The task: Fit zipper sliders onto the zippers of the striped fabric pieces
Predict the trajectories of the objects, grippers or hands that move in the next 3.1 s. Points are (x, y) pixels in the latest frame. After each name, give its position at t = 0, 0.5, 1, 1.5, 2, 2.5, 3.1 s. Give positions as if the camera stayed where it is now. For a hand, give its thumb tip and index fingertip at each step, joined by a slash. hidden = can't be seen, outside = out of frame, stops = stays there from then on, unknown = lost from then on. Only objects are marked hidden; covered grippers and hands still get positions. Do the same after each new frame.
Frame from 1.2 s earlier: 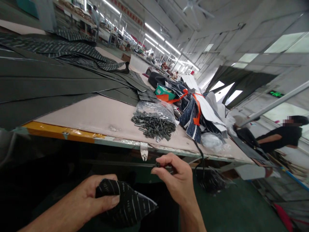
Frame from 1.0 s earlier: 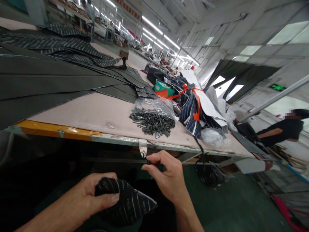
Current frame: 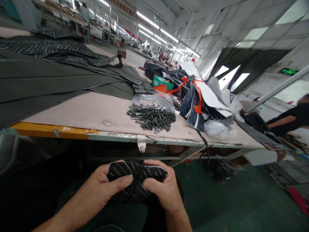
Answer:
dark striped fabric piece with zipper: (137, 181) (131, 186) (132, 175) (134, 166) (135, 164) (135, 163) (136, 160)
left hand: (136, 177)/(134, 178) (142, 165)/(135, 175) (137, 160)/(134, 172) (140, 154)/(131, 172) (143, 153)/(136, 171) (142, 153)/(139, 169) (146, 150)/(142, 161)
right hand: (142, 184)/(145, 166) (143, 188)/(132, 187) (146, 180)/(146, 179) (149, 158)/(149, 167) (146, 158)/(145, 172) (146, 156)/(144, 170) (145, 151)/(144, 165)

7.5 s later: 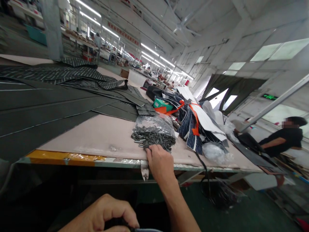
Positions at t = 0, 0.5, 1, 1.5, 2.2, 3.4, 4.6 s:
dark striped fabric piece with zipper: hidden hidden hidden outside outside (138, 225) (138, 208)
small dark zipper slider: hidden (142, 146) (141, 150) (150, 187) (146, 184) (146, 177) (146, 178)
right hand: (149, 150)/(148, 151) (142, 149)/(142, 144) (144, 153)/(141, 151) (154, 189)/(151, 189) (148, 187)/(147, 186) (147, 183)/(144, 173) (140, 216)/(145, 205)

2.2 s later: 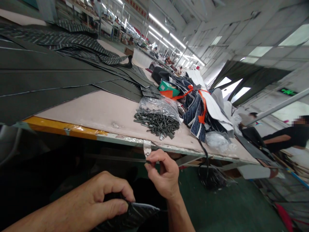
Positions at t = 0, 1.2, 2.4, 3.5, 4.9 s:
dark striped fabric piece with zipper: (130, 216) (138, 194) (139, 181) (140, 175) (142, 169)
left hand: (123, 206)/(132, 205) (141, 184)/(145, 170) (143, 173)/(140, 178) (147, 160)/(137, 171) (152, 157)/(146, 167)
right hand: (149, 164)/(149, 163) (149, 161)/(146, 152) (140, 187)/(146, 179) (154, 167)/(154, 184) (152, 159)/(149, 174)

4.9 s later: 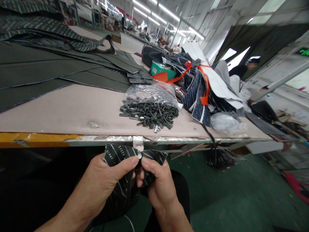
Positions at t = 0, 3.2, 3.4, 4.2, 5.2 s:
dark striped fabric piece with zipper: hidden hidden hidden (107, 212) (130, 197)
small dark zipper slider: hidden (149, 124) (152, 129) (140, 152) (139, 155)
right hand: (143, 160)/(142, 177) (151, 126)/(148, 125) (155, 130)/(151, 130) (138, 158)/(138, 153) (136, 193)/(134, 188)

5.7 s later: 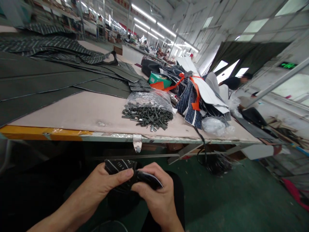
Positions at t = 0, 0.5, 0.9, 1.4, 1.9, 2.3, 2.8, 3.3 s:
dark striped fabric piece with zipper: (131, 178) (129, 172) (129, 169) (130, 168) (130, 167) (131, 166) (133, 166) (135, 172)
left hand: (136, 170)/(135, 171) (133, 154)/(129, 169) (135, 157)/(128, 170) (135, 155)/(130, 169) (137, 154)/(131, 166) (138, 154)/(134, 166) (139, 150)/(136, 159) (128, 166)/(131, 173)
right hand: (134, 182)/(136, 179) (148, 163)/(142, 171) (143, 158)/(143, 172) (143, 155)/(143, 166) (143, 154)/(142, 167) (143, 154)/(142, 166) (143, 150)/(141, 159) (145, 170)/(141, 168)

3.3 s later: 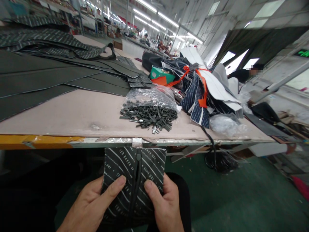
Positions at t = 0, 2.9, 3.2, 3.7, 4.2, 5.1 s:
dark striped fabric piece with zipper: (135, 184) (39, 65) stops
dark striped fabric piece with zipper: hidden (95, 202) (114, 213) (120, 210) (123, 208) (128, 219)
small dark zipper slider: hidden hidden hidden (143, 125) (138, 125) (139, 169)
left hand: (127, 176)/(130, 182) (57, 206)/(65, 198) (97, 223)/(106, 214) outside/(119, 216) (103, 226)/(119, 211) (116, 228)/(142, 181)
right hand: (147, 181)/(142, 176) (137, 204)/(129, 204) (149, 136)/(148, 134) (145, 127)/(147, 127) (140, 126)/(141, 125) (138, 166)/(136, 170)

